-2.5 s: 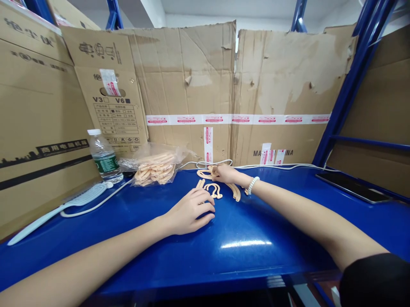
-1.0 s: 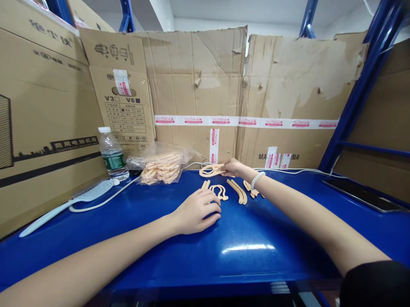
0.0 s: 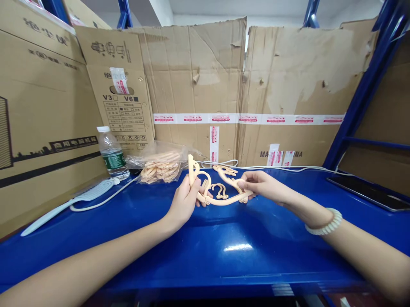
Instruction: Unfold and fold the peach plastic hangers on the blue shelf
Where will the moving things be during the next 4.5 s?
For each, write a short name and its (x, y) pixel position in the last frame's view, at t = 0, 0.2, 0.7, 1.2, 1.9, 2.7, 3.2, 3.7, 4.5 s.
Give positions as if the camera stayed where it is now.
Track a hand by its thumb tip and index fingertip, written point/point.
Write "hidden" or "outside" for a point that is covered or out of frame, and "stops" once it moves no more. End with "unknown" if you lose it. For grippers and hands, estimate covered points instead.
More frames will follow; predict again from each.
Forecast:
peach folding hanger: (211, 193) (214, 193) (212, 213) (208, 234) (206, 217) (215, 217) (215, 208) (206, 198) (206, 199)
left hand: (203, 178)/(199, 183) (207, 179)/(207, 183) (225, 200)/(221, 204) (223, 208)/(216, 224) (226, 200)/(226, 210) (217, 201)/(225, 193) (219, 196)/(224, 197) (211, 189)/(218, 201) (208, 191)/(213, 198)
right hand: (234, 184)/(243, 188) (240, 177)/(245, 177) (229, 195)/(232, 189) (228, 204)/(226, 214) (245, 179)/(246, 183) (234, 225)/(227, 217) (226, 220)/(222, 220) (233, 208)/(230, 215) (237, 198)/(233, 203)

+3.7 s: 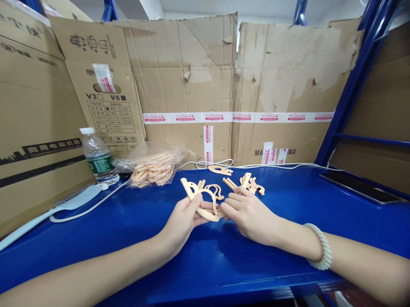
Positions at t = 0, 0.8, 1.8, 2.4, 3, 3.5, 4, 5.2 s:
peach folding hanger: (201, 201) (201, 202) (207, 204) (209, 206) (203, 220) (191, 223) (203, 210) (207, 215)
curved peach hanger arm: hidden (228, 191) hidden hidden (238, 194) (238, 194) (238, 194) hidden
peach hanger end piece: hidden hidden hidden (240, 200) (236, 220) (247, 173) (249, 183) hidden
left hand: (206, 192)/(213, 203) (202, 193)/(209, 201) (212, 198)/(213, 190) (206, 199)/(214, 187) (210, 212)/(206, 215) (208, 193)/(207, 205) (201, 191)/(201, 189) (216, 218)/(214, 221)
right hand: (229, 210)/(226, 218) (234, 199)/(229, 205) (228, 207)/(217, 206) (227, 190)/(230, 187) (220, 211)/(224, 220) (241, 176)/(240, 180) (250, 177)/(243, 182) (219, 229)/(223, 220)

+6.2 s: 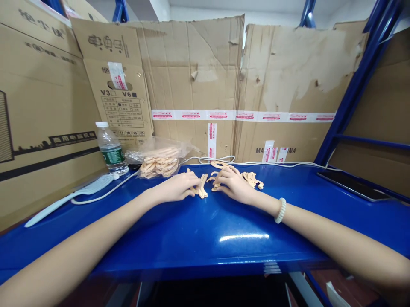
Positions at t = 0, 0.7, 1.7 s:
peach folding hanger: (199, 187) (201, 187) (204, 178)
left hand: (196, 190)/(197, 193) (204, 196)/(208, 187) (208, 189)/(209, 185)
right hand: (216, 187)/(215, 187) (231, 176)/(229, 175) (221, 199)/(212, 187)

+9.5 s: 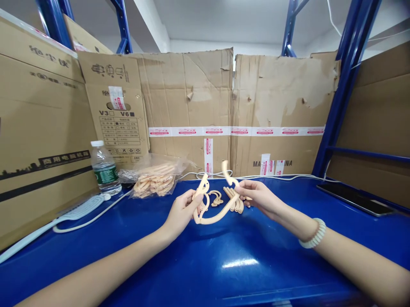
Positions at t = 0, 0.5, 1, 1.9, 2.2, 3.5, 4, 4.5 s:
peach folding hanger: (213, 206) (209, 231) (203, 241) (206, 248) (200, 233) (214, 228) stops
peach hanger end piece: hidden hidden hidden (255, 253) (257, 170) (246, 195) (249, 195) hidden
left hand: (206, 194)/(202, 204) (218, 207)/(223, 221) (225, 218)/(219, 228) (228, 223)/(219, 239) (221, 212)/(224, 224) (213, 208)/(221, 203) (212, 204)/(220, 203) (209, 199)/(220, 202)
right hand: (233, 187)/(237, 192) (225, 200)/(227, 201) (223, 215)/(224, 218) (233, 231)/(238, 239) (247, 186)/(247, 191) (248, 195)/(243, 187) (251, 197)/(244, 196) (226, 249)/(223, 244)

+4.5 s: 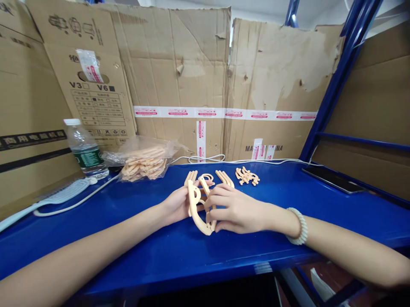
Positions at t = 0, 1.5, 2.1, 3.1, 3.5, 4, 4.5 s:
peach folding hanger: (201, 207) (202, 193) (203, 194) (203, 193) (202, 190) (207, 199) (198, 207)
peach hanger end piece: hidden hidden hidden hidden (221, 178) (230, 210) (230, 206)
left hand: (200, 181)/(211, 183) (203, 185)/(206, 195) (202, 185)/(206, 196) (205, 189)/(208, 189) (202, 187)/(202, 192) (205, 199)/(205, 199) (205, 199)/(201, 203)
right hand: (215, 225)/(212, 220) (236, 186)/(234, 189) (242, 188)/(235, 191) (220, 195)/(209, 187) (222, 183)/(218, 173) (214, 201)/(213, 206) (214, 197)/(216, 208)

